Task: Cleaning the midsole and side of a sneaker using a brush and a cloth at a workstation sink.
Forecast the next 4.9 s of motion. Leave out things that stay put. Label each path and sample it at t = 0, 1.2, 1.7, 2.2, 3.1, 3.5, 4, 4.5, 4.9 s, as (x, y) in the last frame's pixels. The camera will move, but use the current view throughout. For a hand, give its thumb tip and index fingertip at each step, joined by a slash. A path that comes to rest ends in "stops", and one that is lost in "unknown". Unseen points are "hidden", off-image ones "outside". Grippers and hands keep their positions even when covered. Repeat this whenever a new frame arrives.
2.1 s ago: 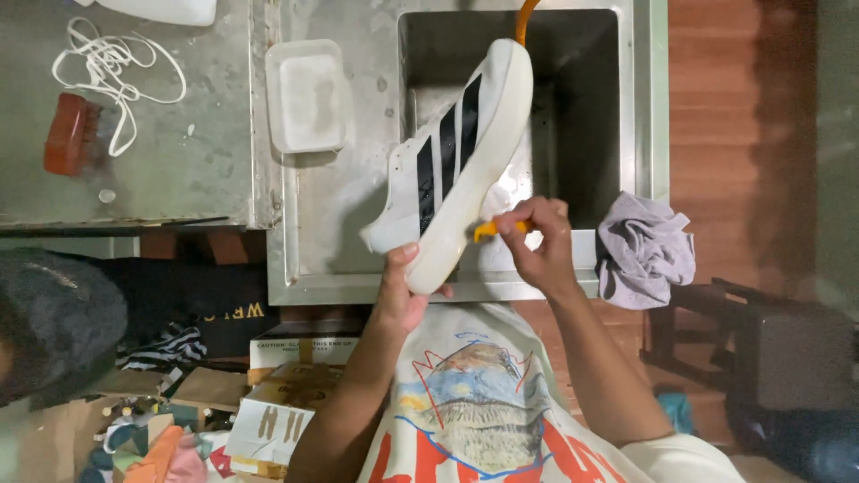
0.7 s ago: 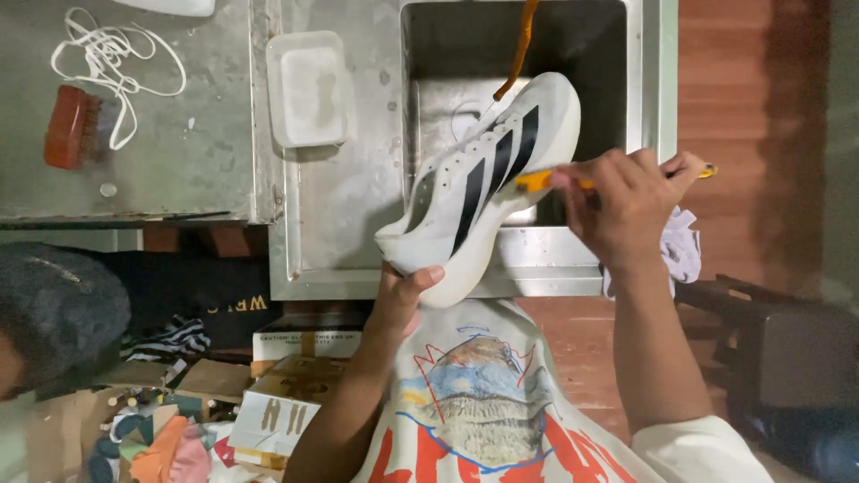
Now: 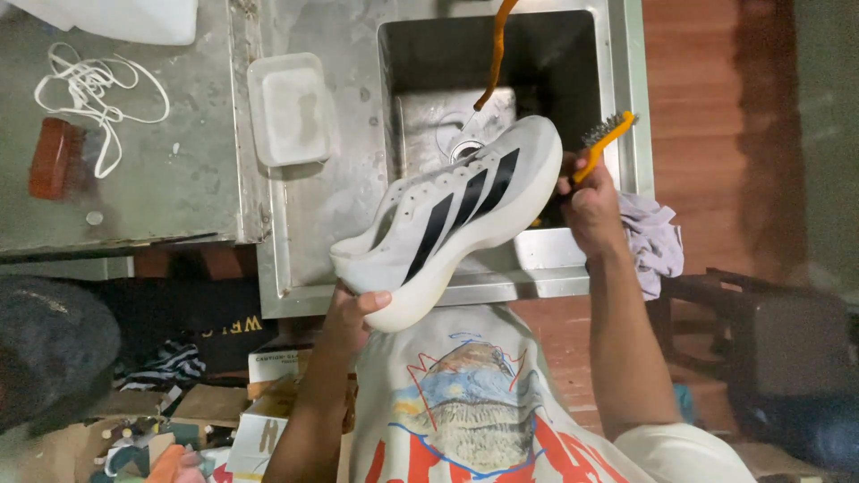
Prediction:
white sneaker with black stripes: (450, 221) (358, 236) (370, 227) (359, 220) (369, 223) (367, 224) (359, 233) stops
long yellow-handled brush: (585, 168) (590, 248) (587, 216) (554, 218) (556, 202) (581, 195) (572, 192) (550, 200) (537, 206)
left hand: (396, 297)/(387, 247) (373, 243)/(366, 205) (393, 233)/(386, 209) (389, 211)/(380, 193) (394, 207)/(391, 200) (384, 209)/(393, 206) (391, 215)/(375, 201) (407, 220)/(374, 199) (419, 217)/(380, 199)
right hand: (571, 175)/(576, 166) (574, 210)/(592, 257) (564, 188)/(585, 231) (534, 191)/(554, 232) (535, 186)/(548, 226) (571, 160)/(582, 205) (552, 167)/(569, 211) (522, 179)/(541, 218) (506, 189)/(523, 226)

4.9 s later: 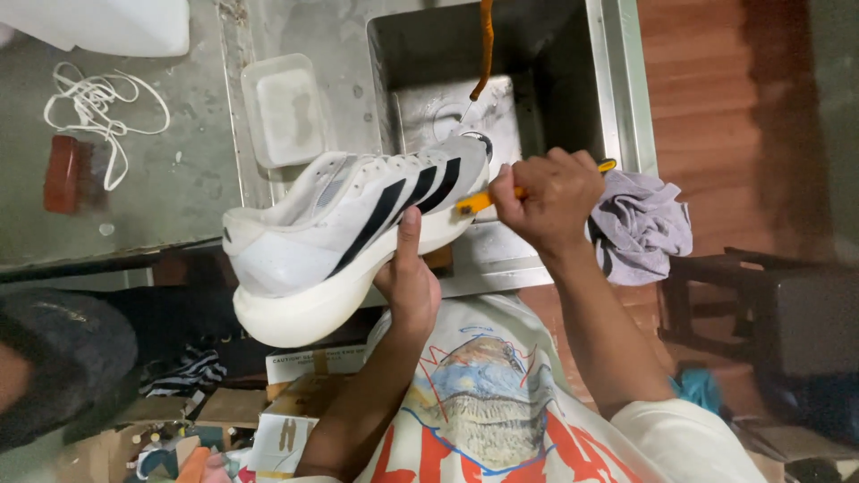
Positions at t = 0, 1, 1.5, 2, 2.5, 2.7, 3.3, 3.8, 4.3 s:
white sneaker with black stripes: (356, 231) (354, 219) (357, 216) (350, 226) (377, 247) (372, 244) (371, 242) (360, 232) (354, 207)
long yellow-handled brush: (532, 188) (542, 200) (547, 198) (541, 188) (515, 200) (528, 191) (534, 194) (554, 176) (548, 250)
left hand: (413, 206)/(374, 191) (376, 206)/(376, 199) (375, 207)/(380, 197) (388, 201)/(371, 189) (429, 222)/(379, 201) (429, 223)/(388, 200) (421, 226)/(372, 207) (402, 222)/(360, 199) (349, 213)/(369, 201)
right hand: (499, 172)/(519, 209) (523, 171)/(544, 212) (528, 170)/(551, 207) (518, 164)/(537, 203) (498, 179)/(508, 220) (502, 179)/(516, 214) (513, 171)/(528, 210) (538, 161)/(549, 198) (527, 246)/(540, 253)

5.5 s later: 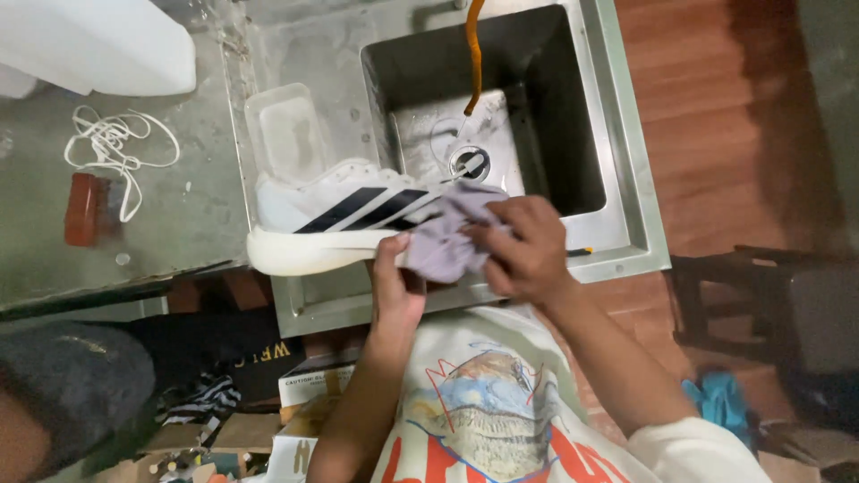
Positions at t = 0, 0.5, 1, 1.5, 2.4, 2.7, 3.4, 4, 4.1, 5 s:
white sneaker with black stripes: (365, 219) (359, 241) (356, 252) (357, 244) (318, 266) (286, 276) (304, 271) (339, 267) (343, 266) (345, 258)
long yellow-handled brush: (548, 258) (548, 258) (536, 258) (499, 226) (338, 224) (328, 147) (364, 176) (401, 233) (394, 253) (405, 215)
lavender cloth: (454, 231) (616, 220) (603, 226) stops
left hand: (388, 239)/(386, 229) (323, 255)/(373, 242) (319, 266)/(372, 248) (326, 263)/(374, 237) (361, 303)/(303, 241) (335, 282)/(281, 258) (346, 256)/(299, 261) (378, 259)/(330, 256) (381, 261)/(331, 255) (393, 268)/(342, 243)
right hand: (488, 244)/(476, 228) (604, 239)/(606, 217) (554, 262)/(550, 251) (516, 227)/(512, 221) (355, 301)/(354, 227) (338, 150)/(349, 153) (381, 169)/(375, 167) (401, 220)/(432, 239) (397, 225)/(429, 244) (398, 212)/(432, 221)

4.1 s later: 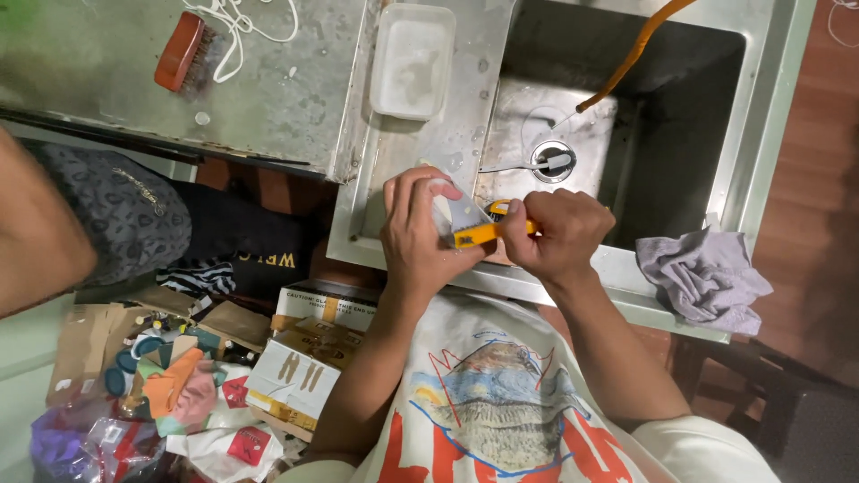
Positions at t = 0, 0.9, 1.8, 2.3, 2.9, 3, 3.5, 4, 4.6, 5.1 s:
white sneaker with black stripes: (456, 217) (464, 211) (463, 205) (462, 204) (459, 209) (462, 204) (459, 212) (461, 216) (456, 220) (426, 238)
long yellow-handled brush: (521, 227) (549, 192) (534, 210) (544, 189) (538, 205) (545, 171) (545, 191) (532, 204) (531, 217) (482, 253)
left hand: (494, 228)/(452, 202) (508, 240)/(467, 195) (506, 232)/(459, 184) (502, 246)/(454, 142) (502, 244)/(437, 128) (505, 247)/(439, 128) (497, 255)/(438, 128) (498, 259)/(441, 129) (492, 256)/(429, 130) (455, 290)/(379, 178)
right hand: (521, 198)/(542, 230) (530, 186)/(555, 208) (530, 186)/(555, 223) (524, 181)/(552, 207) (523, 174)/(551, 200) (522, 173)/(546, 197) (521, 173)/(552, 198) (503, 195)/(542, 209) (513, 184)/(537, 205) (471, 231)/(489, 257)

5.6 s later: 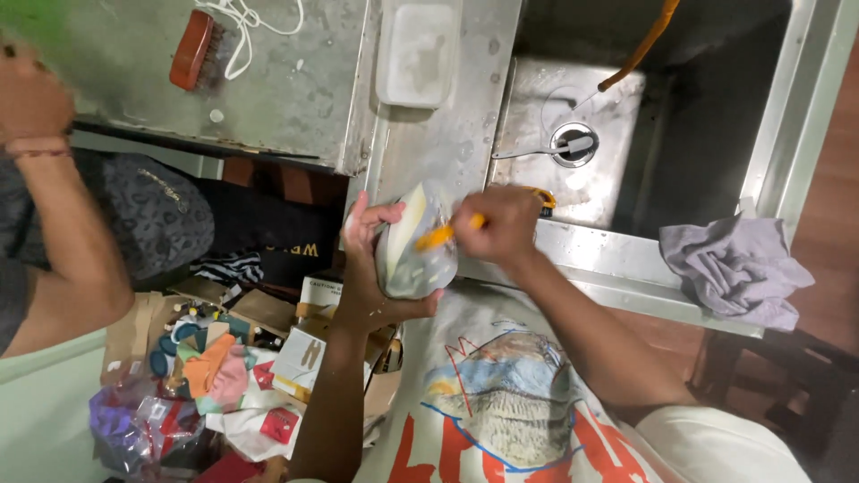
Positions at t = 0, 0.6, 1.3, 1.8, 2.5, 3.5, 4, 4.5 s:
white sneaker with black stripes: (417, 246) (419, 245) (427, 240) (426, 237) (460, 217) (492, 199) (494, 200) (497, 208)
long yellow-handled brush: (478, 221) (457, 229) (488, 176) (488, 163) (532, 194) (610, 166) (605, 167) (579, 200)
left hand: (445, 295)/(363, 195) (448, 303)/(389, 222) (454, 299)/(396, 213) (451, 297)/(396, 212) (492, 279)/(444, 191) (536, 250)/(513, 177) (540, 256)/(519, 179) (531, 255)/(509, 171)
right hand: (458, 206)/(476, 229) (436, 213)/(456, 225) (465, 168)/(486, 189) (466, 162)/(480, 181) (497, 191)/(533, 216) (569, 172)/(601, 196) (555, 163)/(590, 186) (559, 170)/(585, 189)

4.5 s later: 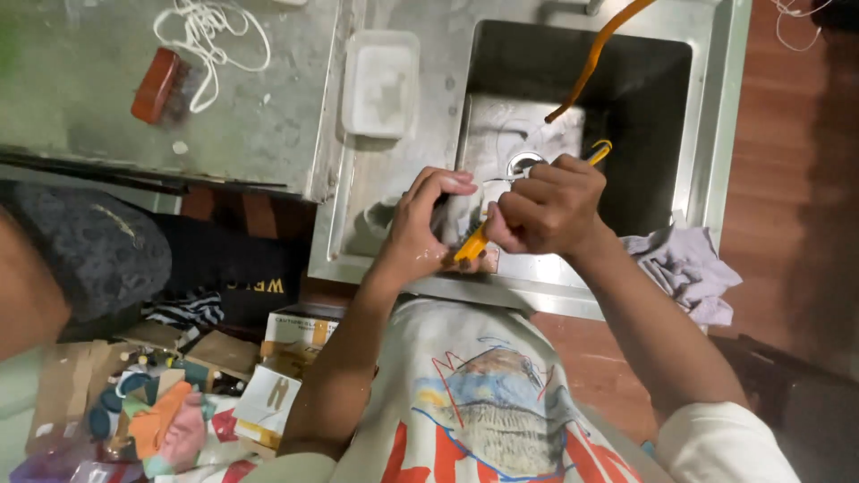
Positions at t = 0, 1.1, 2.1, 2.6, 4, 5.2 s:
white sneaker with black stripes: (458, 217) (436, 201) (434, 205) (396, 227) (399, 209) (407, 231)
long yellow-handled brush: (529, 204) (585, 281) (585, 281) (585, 281) (585, 281) (551, 257)
lavender cloth: (685, 272) (669, 252) (467, 192) (402, 212) (593, 189) (672, 279)
left hand: (492, 259)/(467, 183) (469, 236)/(435, 180) (467, 251)/(421, 154) (424, 235)/(376, 158) (438, 236)/(389, 167) (452, 253)/(396, 204)
right hand: (511, 181)/(535, 198) (643, 268)/(698, 238) (487, 204)/(474, 195) (449, 205)/(428, 193) (620, 213)/(613, 185) (554, 261)/(551, 249)

